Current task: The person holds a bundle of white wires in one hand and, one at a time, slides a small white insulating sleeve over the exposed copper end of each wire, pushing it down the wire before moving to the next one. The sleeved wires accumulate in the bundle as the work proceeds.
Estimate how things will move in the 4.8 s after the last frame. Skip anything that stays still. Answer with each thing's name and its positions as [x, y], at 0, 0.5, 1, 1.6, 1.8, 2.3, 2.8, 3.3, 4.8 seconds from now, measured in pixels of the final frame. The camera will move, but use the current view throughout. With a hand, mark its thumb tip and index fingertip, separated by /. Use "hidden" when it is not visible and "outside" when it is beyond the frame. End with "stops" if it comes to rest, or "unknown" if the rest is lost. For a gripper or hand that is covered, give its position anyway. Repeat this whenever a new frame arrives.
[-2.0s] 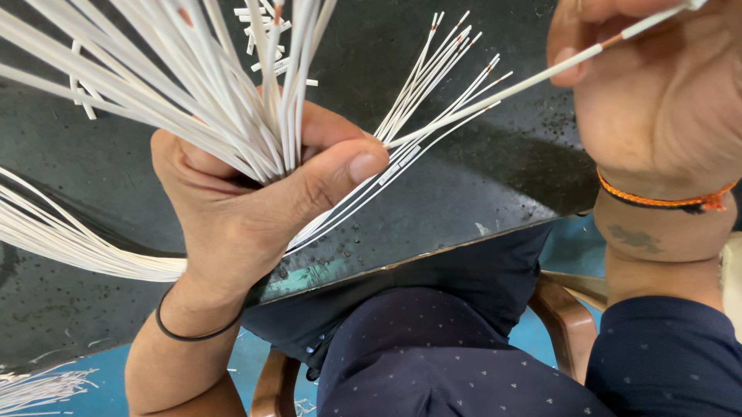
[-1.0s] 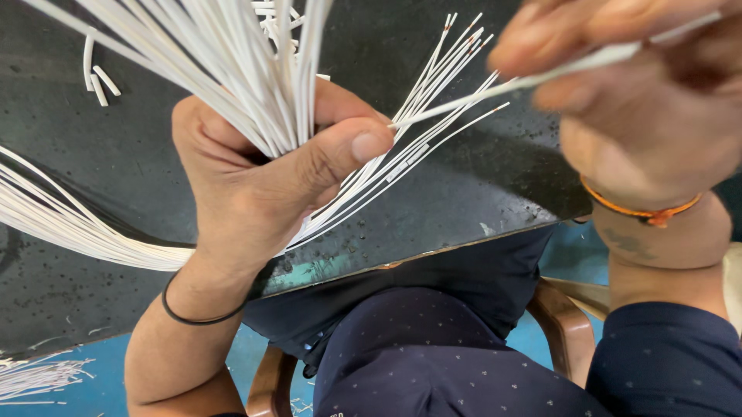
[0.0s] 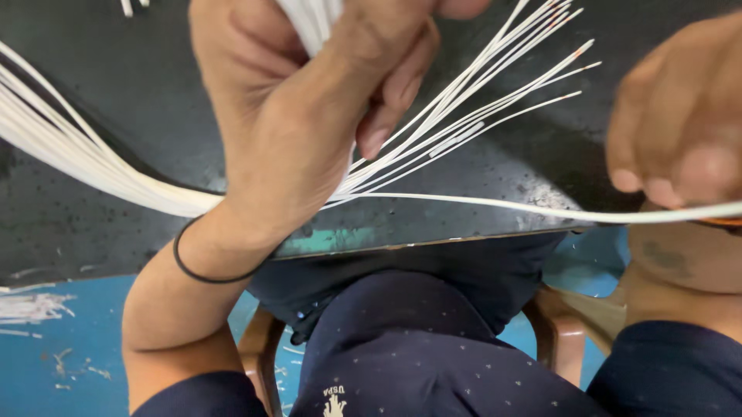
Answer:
bundle of white wires: [315, 23] [231, 95] [311, 146] [296, 141] [282, 139] [299, 98] [291, 107] [275, 101] [216, 56]
single white wire: hidden hidden hidden [397, 120] [397, 114] [389, 79] [408, 78] [389, 70] [416, 41]
small white sleeve: hidden hidden hidden hidden hidden hidden hidden [465, 94] [566, 20]
left hand: [367, 84]/[398, 99] [296, 130]/[321, 136] [346, 167]/[358, 166] [334, 151]/[355, 159] [336, 134]/[351, 137] [352, 102]/[359, 106] [352, 109]/[368, 111] [342, 93]/[353, 100] [308, 63]/[301, 69]
right hand: [712, 180]/[701, 179] [430, 99]/[434, 88] [393, 132]/[407, 101] [398, 125]/[403, 128] [408, 121]/[413, 118] [350, 86]/[357, 75] [438, 50]/[426, 47] [451, 116]/[469, 92] [547, 45]/[544, 26]

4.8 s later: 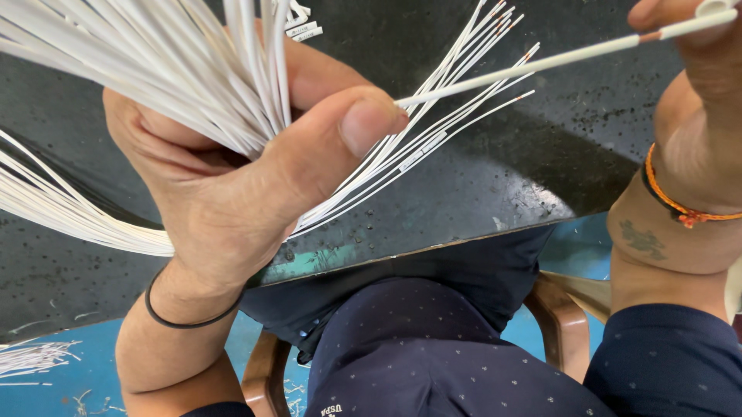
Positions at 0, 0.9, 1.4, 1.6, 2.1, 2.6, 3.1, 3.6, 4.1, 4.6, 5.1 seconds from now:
bundle of white wires: [238, 116] [238, 117] [265, 99] [281, 107] [280, 106] [241, 86] [305, 99] [389, 142] [414, 152] [387, 149] [283, 143]
single white wire: [533, 67] [482, 79] [510, 49] [525, 71] [497, 156] [499, 155] hidden hidden hidden hidden hidden
small white sleeve: [716, 10] [595, 61] [440, 72] [443, 96] [413, 174] hidden hidden hidden hidden hidden hidden
left hand: [366, 110]/[355, 118] [363, 100]/[341, 130] [354, 113]/[373, 134] [367, 123]/[388, 141] [359, 135]/[380, 142] [293, 118]/[302, 120] [386, 151]/[437, 162] [451, 165]/[482, 165] [483, 193]/[490, 185] [466, 161]/[467, 148] [352, 127]/[371, 190]
right hand: [686, 48]/[671, 21] [636, 89]/[616, 62] [633, 103]/[612, 71] [621, 116]/[598, 83] [649, 148]/[624, 125] [651, 153]/[632, 144] [602, 115]/[601, 88] [632, 120]/[657, 62] [506, 144]/[517, 114] [530, 113]/[522, 89] [424, 83]/[422, 74]

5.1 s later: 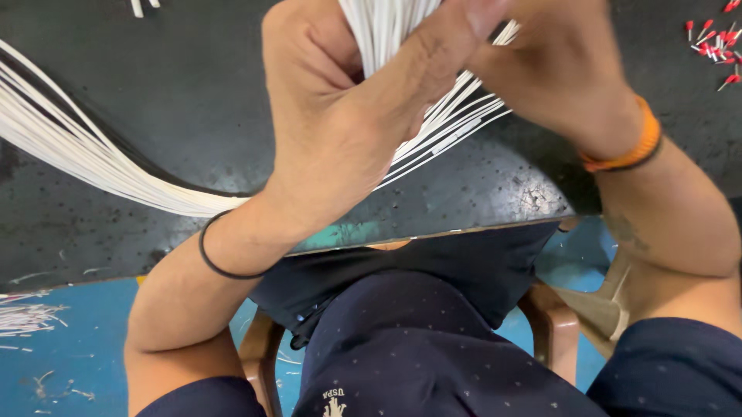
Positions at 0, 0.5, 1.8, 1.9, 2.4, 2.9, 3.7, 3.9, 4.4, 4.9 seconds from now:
bundle of white wires: [385, 35] [374, 37] [411, 15] [407, 14] [401, 19] [426, 36] [432, 28] [432, 26] [439, 20] [460, 34]
single white wire: hidden hidden outside outside outside [716, 12] [710, 11] [710, 12] [687, 23] [681, 37]
small white sleeve: hidden hidden [638, 89] [638, 97] hidden hidden outside outside outside outside
left hand: [460, 16]/[449, 96] [460, 18]/[435, 108] [520, 7]/[520, 22] [513, 1]/[508, 26] [508, 19]/[506, 28] [516, 49]/[511, 46] [523, 38]/[514, 49] [527, 32]/[513, 44] [543, 27]/[530, 45] [550, 55]/[550, 55]
right hand: [470, 43]/[471, 33] [353, 85]/[369, 65] [615, 102]/[657, 41] [624, 115]/[661, 49] [673, 101]/[733, 21] [721, 86]/outside [729, 78]/outside outside outside outside/[737, 26]

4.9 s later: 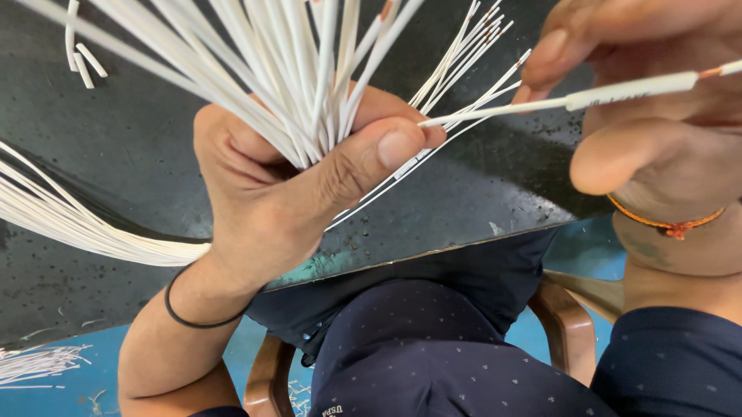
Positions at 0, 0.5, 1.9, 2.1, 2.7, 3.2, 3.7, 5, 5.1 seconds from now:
bundle of white wires: [307, 127] [330, 129] [279, 89] [322, 101] [398, 140] [347, 134] [226, 137] [225, 121] [227, 123]
single white wire: [527, 107] [613, 121] [500, 71] hidden hidden hidden hidden hidden hidden
small white sleeve: [632, 90] [548, 124] hidden hidden hidden hidden hidden hidden hidden
single white wire: hidden hidden hidden hidden hidden [560, 98] hidden [462, 43] [473, 45]
left hand: [402, 135]/[411, 129] [423, 143]/[428, 152] [358, 113]/[406, 111] [377, 118]/[427, 113] [440, 171]/[474, 161] [425, 149]/[436, 149] [305, 112]/[319, 178] [325, 86]/[335, 104] [332, 88]/[337, 108]
right hand: [620, 131]/[607, 74] [559, 170]/[551, 110] [599, 15]/[576, 56] [530, 45]/[518, 32] [542, 117]/[539, 100] [506, 103]/[498, 90] [358, 64]/[357, 60] [628, 72]/[605, 77] [625, 74]/[605, 75]

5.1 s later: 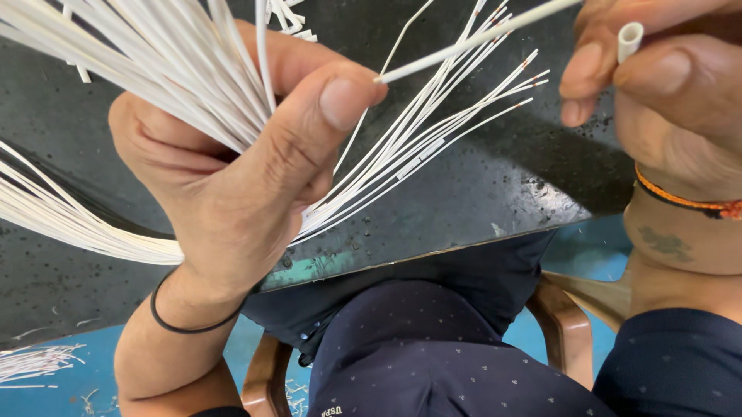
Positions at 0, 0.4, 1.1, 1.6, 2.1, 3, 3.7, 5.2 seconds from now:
bundle of white wires: [232, 114] [251, 127] [272, 128] [273, 125] [274, 121] [322, 103] [201, 103] [251, 134]
single white wire: [481, 38] [555, 71] [567, 95] [564, 94] [526, 82] [586, 107] [503, 196] hidden
small white sleeve: [630, 41] [705, 3] [690, 37] [716, 72] [622, 61] [479, 112] hidden hidden
left hand: [339, 80]/[343, 101] [363, 109]/[350, 117] [383, 114]/[368, 116] [380, 110]/[366, 112] [385, 110]/[370, 112] [410, 114]/[417, 128] [240, 44]/[294, 115] [309, 116]/[340, 174]
right hand: [628, 72]/[607, 72] [657, 69]/[637, 57] [648, 81]/[639, 48] [645, 102]/[641, 50] [634, 118]/[640, 48] [569, 147]/[567, 72] [625, 133]/[607, 95] [389, 71]/[387, 55]

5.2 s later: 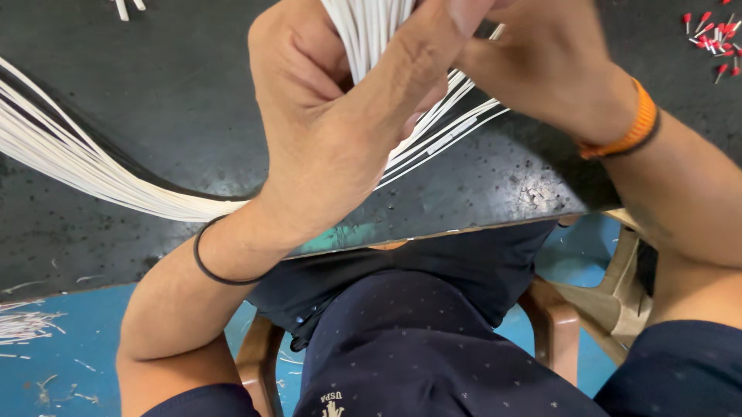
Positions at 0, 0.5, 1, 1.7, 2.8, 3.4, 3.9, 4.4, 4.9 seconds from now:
bundle of white wires: [369, 41] [361, 56] [371, 56] [378, 58] [393, 74] [401, 76] [426, 71] [429, 60] [450, 75]
single white wire: hidden hidden hidden outside [637, 50] [575, 71] [590, 68] [670, 42] [671, 63]
small white sleeve: hidden hidden hidden [648, 94] [724, 69] [634, 72] [652, 68] [587, 54] [590, 80]
left hand: [442, 18]/[436, 96] [443, 30]/[437, 100] [483, 60]/[478, 101] [483, 43]/[488, 58] [491, 77]/[490, 73] [502, 73]/[495, 71] [526, 76]/[518, 78] [522, 76]/[516, 94] [535, 98]/[533, 101]

